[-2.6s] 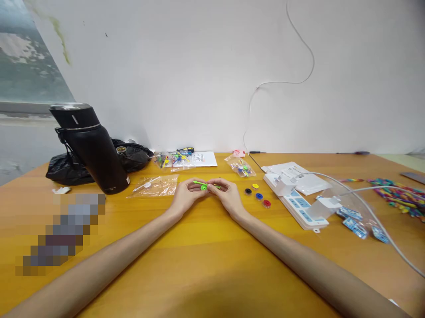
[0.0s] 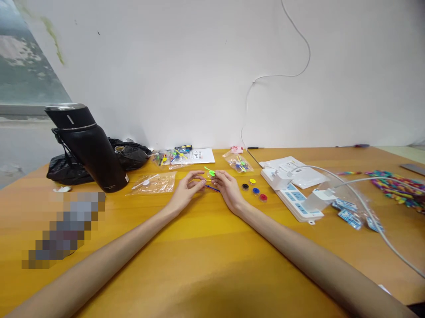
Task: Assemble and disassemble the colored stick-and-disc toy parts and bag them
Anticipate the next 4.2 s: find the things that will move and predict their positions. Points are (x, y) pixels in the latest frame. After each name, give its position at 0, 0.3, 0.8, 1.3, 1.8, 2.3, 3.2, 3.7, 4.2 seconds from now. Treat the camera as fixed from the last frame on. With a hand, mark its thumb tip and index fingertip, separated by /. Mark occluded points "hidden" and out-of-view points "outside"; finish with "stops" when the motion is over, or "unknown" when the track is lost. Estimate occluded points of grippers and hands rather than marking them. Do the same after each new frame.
green stick-and-disc spinner: (212, 173) (217, 170) (205, 177) (197, 182) (187, 194) (188, 198) hidden hidden (160, 188)
clear plastic bag: (154, 184) (157, 184) (162, 184) (178, 182) (188, 191) (189, 195) (171, 181) (169, 182) (162, 184)
black disc: (245, 186) (245, 186) (245, 186) (245, 186) (245, 186) (245, 186) (245, 186) (234, 185) (221, 183)
left hand: (207, 182)/(206, 174) (187, 189)/(191, 165) (168, 196)/(173, 174) (187, 196)/(194, 177) (197, 206)/(203, 192) (200, 209)/(207, 195) (180, 192)/(185, 175) (181, 194)/(184, 167) (211, 192)/(212, 184)
right hand: (216, 172)/(215, 174) (221, 171)/(220, 173) (210, 177)/(211, 177) (205, 183)/(202, 182) (196, 200)/(188, 197) (195, 202)/(189, 201) (211, 183)/(206, 183) (240, 184)/(236, 182) (220, 186)/(218, 179)

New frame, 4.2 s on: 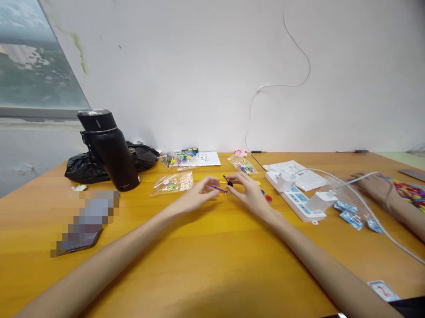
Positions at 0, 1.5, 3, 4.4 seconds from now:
black disc: (230, 184) (219, 189) (219, 188) (216, 191)
black arrow stick: (226, 179) (224, 179) (217, 184) (215, 189)
right hand: (229, 186)/(226, 180) (234, 181)/(235, 182) (223, 186)/(225, 193) (219, 194)/(221, 197)

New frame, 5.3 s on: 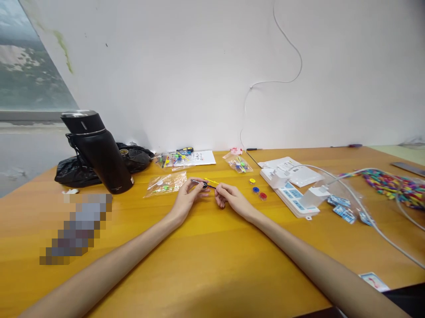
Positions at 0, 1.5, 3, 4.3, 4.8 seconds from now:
green stick-and-disc spinner: (165, 188) (181, 196) hidden (164, 188) (164, 188)
clear plastic bag: (167, 184) (188, 191) (172, 180) (166, 183) (166, 183)
yellow disc: (252, 180) (252, 180) hidden (210, 192) (207, 189)
left hand: (205, 183)/(204, 183) (194, 203)/(199, 185) (180, 190)/(179, 169) (212, 193)/(209, 191) (210, 190)/(206, 187)
right hand: (216, 187)/(217, 196) (212, 192)/(211, 202) (249, 180)/(246, 177) (226, 186)/(225, 188) (226, 178)/(227, 182)

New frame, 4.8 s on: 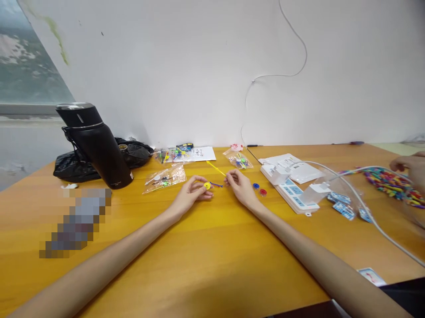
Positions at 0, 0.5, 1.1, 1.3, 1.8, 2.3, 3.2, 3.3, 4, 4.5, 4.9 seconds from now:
clear plastic bag: (166, 178) (166, 178) (166, 178) (166, 178) (166, 178) (166, 178) (166, 178) (166, 178) (174, 176) (174, 177) (190, 188)
yellow disc: (207, 185) (207, 185) (207, 187) (207, 185) (208, 184) (207, 186) (204, 181) (203, 181) (212, 171) (204, 182) (200, 185)
yellow arrow stick: (216, 169) (206, 183) (205, 187) (206, 185) (207, 185) (206, 186) (204, 182) (203, 182) (213, 170) (204, 181) (200, 186)
left hand: (210, 185)/(207, 182) (208, 185)/(208, 181) (210, 186)/(210, 184) (206, 183)/(208, 181) (209, 188)/(211, 181) (211, 190)/(211, 184) (208, 184)/(206, 178) (207, 184)/(203, 176) (186, 184)/(184, 159) (184, 187)/(184, 164) (198, 199)/(202, 175)
right hand: (226, 174)/(227, 178) (219, 187)/(214, 187) (211, 193)/(211, 193) (214, 191)/(212, 191) (215, 189)/(213, 188) (215, 189)/(213, 189) (218, 184)/(217, 188) (215, 187)/(215, 192) (216, 183)/(216, 187) (214, 187)/(215, 192) (215, 191)/(214, 194)

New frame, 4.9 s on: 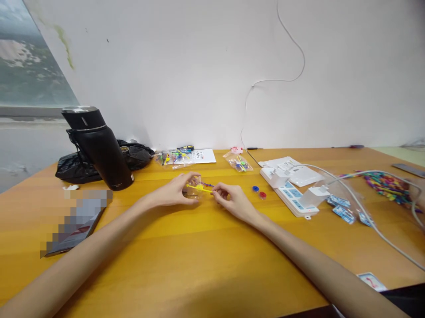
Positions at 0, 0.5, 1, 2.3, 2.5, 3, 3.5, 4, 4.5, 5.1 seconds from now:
clear plastic bag: (189, 190) (204, 201) (182, 181) (167, 180) stops
yellow arrow stick: (200, 188) (204, 203) hidden hidden hidden hidden hidden hidden hidden hidden
blue disc: (256, 188) (256, 188) (256, 188) (211, 192) (208, 189) stops
blue arrow stick: (214, 185) (214, 185) (214, 185) (214, 185) (214, 185) (215, 188) (215, 187) (206, 179) (204, 187) (205, 189)
left hand: (198, 202)/(202, 177) (211, 213)/(219, 189) (191, 191)/(192, 172) (213, 194)/(211, 190) (211, 190)/(208, 185) (210, 192)/(209, 185) (208, 188)/(206, 183) (207, 187)/(205, 184) (208, 190)/(207, 183) (210, 190)/(209, 183)
right hand: (214, 194)/(213, 196) (208, 203)/(213, 205) (219, 191)/(215, 192) (213, 199)/(211, 190) (222, 187)/(218, 183) (223, 188)/(224, 190) (227, 188)/(226, 190) (217, 184)/(220, 186) (212, 190)/(211, 188) (214, 190)/(213, 190)

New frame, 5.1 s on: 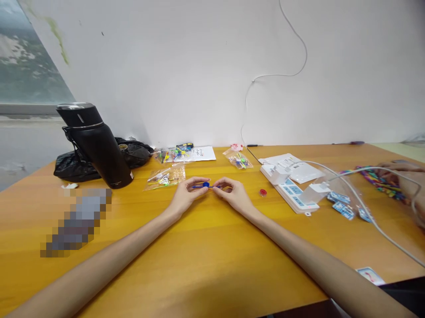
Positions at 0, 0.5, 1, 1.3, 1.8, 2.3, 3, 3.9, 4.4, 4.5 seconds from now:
green stick-and-disc spinner: (164, 183) (164, 183) (164, 183) (164, 183) (164, 183) (164, 183) (164, 183) (179, 196) (189, 204) (189, 204)
clear plastic bag: (167, 178) (167, 178) (167, 178) (167, 178) (167, 178) (167, 178) (167, 178) (173, 176) (190, 194) (191, 194)
blue disc: (206, 185) (207, 187) (203, 183) (211, 181) (211, 183) (212, 183) (215, 184) (215, 182) (211, 190) (212, 189)
blue arrow stick: (205, 186) (206, 188) (203, 182) (211, 179) (211, 182) (212, 182) (215, 185) (216, 182) (211, 191) (212, 190)
left hand: (210, 188)/(209, 181) (210, 189)/(209, 184) (206, 182)/(205, 182) (203, 178)/(208, 181) (204, 179)/(205, 186) (206, 182)/(205, 181) (208, 188)/(204, 180) (179, 187)/(179, 165) (200, 201)/(205, 178) (199, 202)/(205, 178)
right hand: (215, 187)/(213, 188) (213, 189)/(213, 190) (216, 182)/(215, 191) (224, 174)/(224, 185) (225, 173)/(225, 183) (219, 179)/(217, 182) (215, 188)/(216, 181) (216, 184)/(216, 181) (216, 190)/(212, 190) (216, 190)/(212, 189)

